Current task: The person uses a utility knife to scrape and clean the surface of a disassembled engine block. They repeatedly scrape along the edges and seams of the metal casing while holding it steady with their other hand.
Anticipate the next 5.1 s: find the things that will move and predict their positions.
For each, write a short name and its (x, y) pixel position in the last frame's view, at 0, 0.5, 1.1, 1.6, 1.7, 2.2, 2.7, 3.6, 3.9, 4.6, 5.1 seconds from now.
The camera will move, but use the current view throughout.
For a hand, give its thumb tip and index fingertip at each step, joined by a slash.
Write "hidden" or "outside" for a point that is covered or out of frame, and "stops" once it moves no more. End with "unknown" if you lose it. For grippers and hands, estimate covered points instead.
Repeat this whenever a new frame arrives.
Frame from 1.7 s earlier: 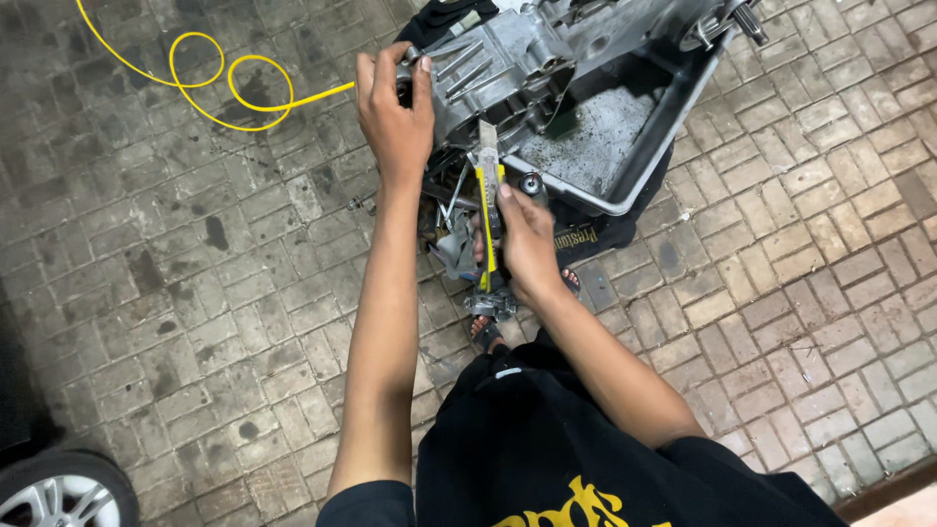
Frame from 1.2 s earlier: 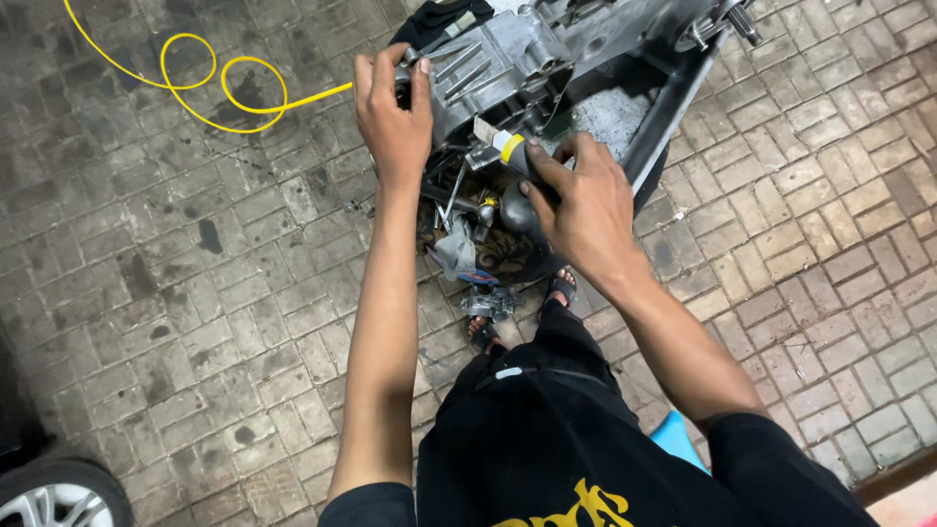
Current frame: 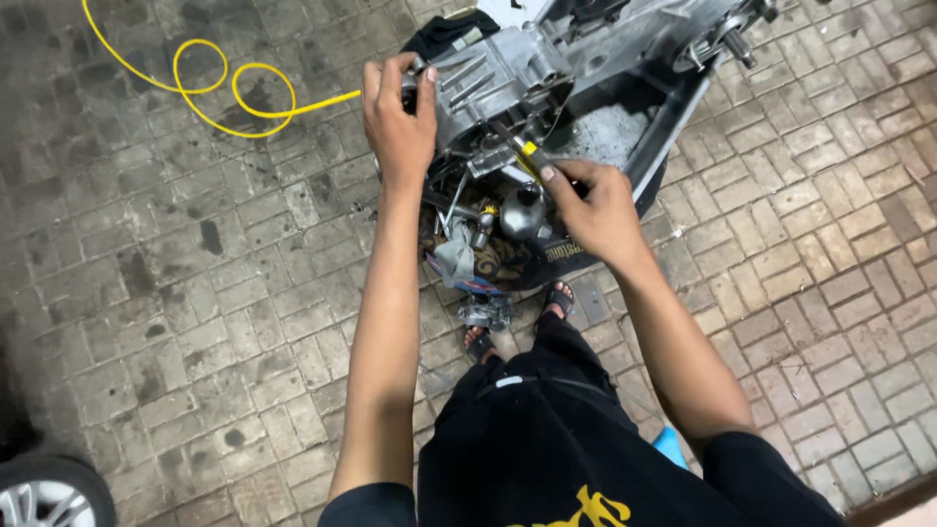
yellow and black utility knife: (540, 167) (529, 163) (509, 199) (508, 196) (507, 195) (485, 209) (492, 208) (496, 219) stops
right hand: (543, 169)/(538, 166) (530, 167)/(527, 178) (521, 186)/(514, 217) (518, 187)/(506, 205) (519, 187)/(508, 211) (500, 205)/(482, 206) (496, 222)/(485, 215) (502, 204)/(484, 196) (500, 204)/(480, 207) stops

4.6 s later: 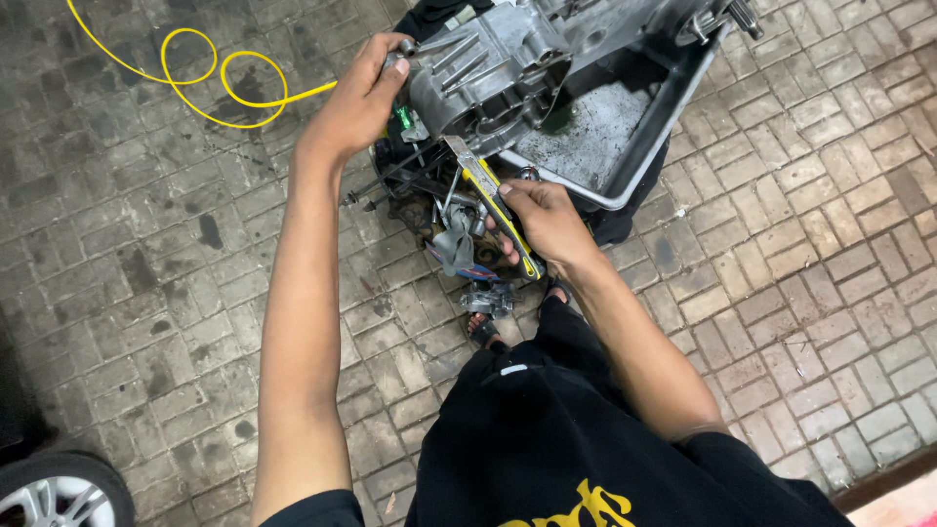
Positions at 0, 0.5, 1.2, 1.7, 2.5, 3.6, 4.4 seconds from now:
yellow and black utility knife: (495, 206) (499, 206) (510, 188) (509, 165) (526, 139) (503, 126) (486, 138)
right hand: (499, 189)/(479, 195) (503, 190)/(485, 198) (498, 203)/(503, 167) (501, 185)/(499, 150) (523, 157)/(520, 136) (473, 157)/(490, 133) (447, 138)/(467, 140)

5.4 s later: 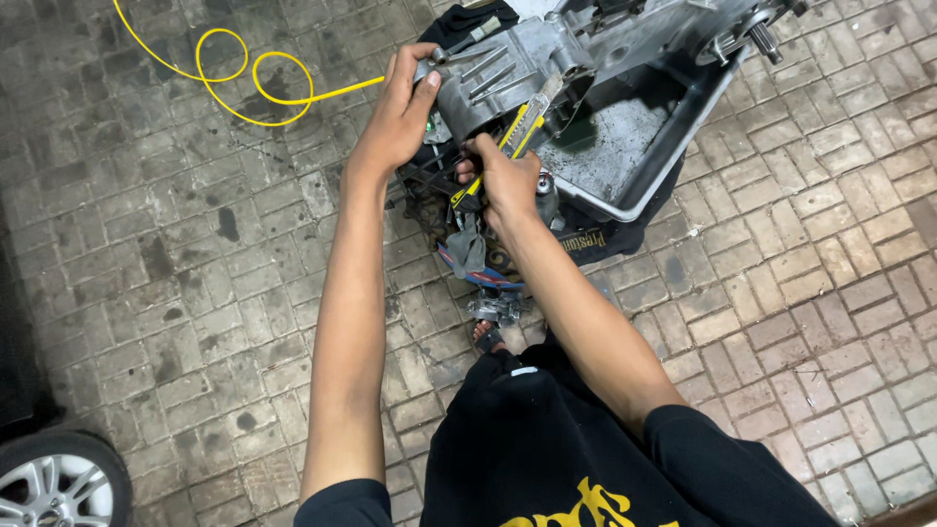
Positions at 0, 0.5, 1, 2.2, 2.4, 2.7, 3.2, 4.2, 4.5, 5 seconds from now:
yellow and black utility knife: (507, 143) (512, 148) (514, 143) (515, 206) (516, 202) (515, 183) (526, 168) (532, 153) (531, 146) (526, 202)
silver metal engine casing: (542, 69) (541, 69) (543, 69) (549, 77) (550, 67) (539, 54) (527, 44) stops
left hand: (434, 74)/(437, 55) (434, 75)/(438, 56) (435, 74)/(438, 54) (437, 70)/(440, 59) (449, 62)/(435, 62) (447, 60)/(432, 63) (439, 55)/(424, 62) stops
right hand: (471, 142)/(469, 146) (478, 150)/(477, 154) (473, 144)/(478, 145) (508, 201)/(504, 176) (499, 198)/(501, 177) (491, 185)/(509, 163) (490, 171)/(521, 157) (505, 166)/(525, 146) (508, 159)/(518, 139) (518, 170)/(501, 184)

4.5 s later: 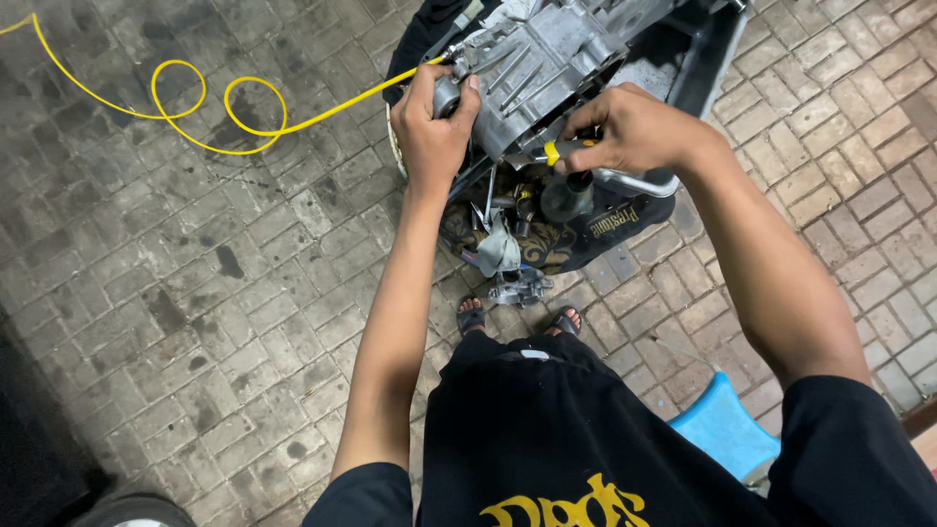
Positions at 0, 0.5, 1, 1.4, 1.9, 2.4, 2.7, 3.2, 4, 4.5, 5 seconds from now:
yellow and black utility knife: (577, 149) (586, 212) (563, 233) (575, 216) (540, 257) (531, 225) (520, 217) (513, 210) (507, 288) (492, 356) (492, 356)
right hand: (558, 170)/(558, 142) (574, 181)/(555, 197) (542, 203)/(522, 173) (538, 183)/(518, 161) (491, 223)/(465, 201) (517, 214)/(511, 213) (507, 200)/(510, 229) (500, 194)/(500, 210) (507, 244)/(480, 247) (479, 360)/(470, 345) (480, 363)/(466, 342)

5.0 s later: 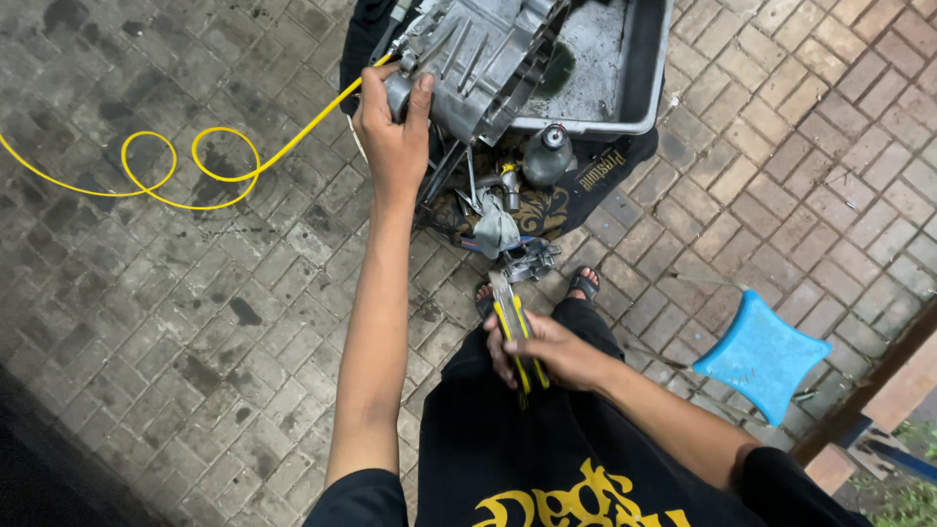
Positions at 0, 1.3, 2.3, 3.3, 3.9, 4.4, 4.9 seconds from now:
yellow and black utility knife: (515, 337) (484, 209) (479, 214) (520, 183) (537, 156) (530, 149) (576, 163)
left hand: (426, 80)/(406, 77) (384, 83)/(401, 90) (385, 85)/(401, 92) (378, 85)/(399, 91) (376, 84)/(399, 90) (390, 86)/(401, 90) (398, 83)/(403, 84)
right hand: (505, 347)/(486, 330) (476, 205)/(477, 221) (482, 180)/(462, 205) (501, 195)/(504, 165) (510, 175)/(514, 158) (509, 161)/(530, 158) (546, 196)/(560, 191)

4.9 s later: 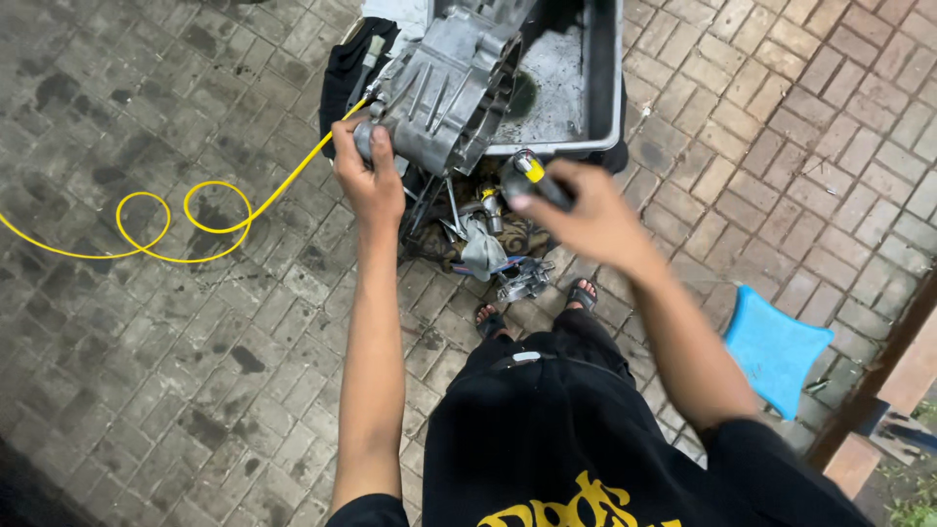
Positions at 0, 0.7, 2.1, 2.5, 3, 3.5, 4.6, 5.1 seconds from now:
yellow and black utility knife: (545, 183) (469, 169) (466, 173) (471, 168) (474, 173) (486, 189) (582, 108) (547, 106)
silver metal engine casing: (463, 56) (460, 51) (456, 49) (457, 50) (456, 50) (458, 48) (497, 26) (489, 22)
left hand: (368, 126)/(374, 126) (371, 126)/(372, 123) (373, 123)/(372, 122) (376, 125)/(371, 124) (375, 125)/(371, 122) (378, 125)/(372, 122) (410, 111)/(423, 95) (408, 112)/(420, 100)
right hand: (519, 216)/(533, 210) (445, 172)/(450, 179) (448, 176)/(459, 183) (452, 166)/(460, 183) (452, 166)/(451, 178) (470, 194)/(464, 224) (580, 116)/(563, 101) (553, 126)/(540, 87)

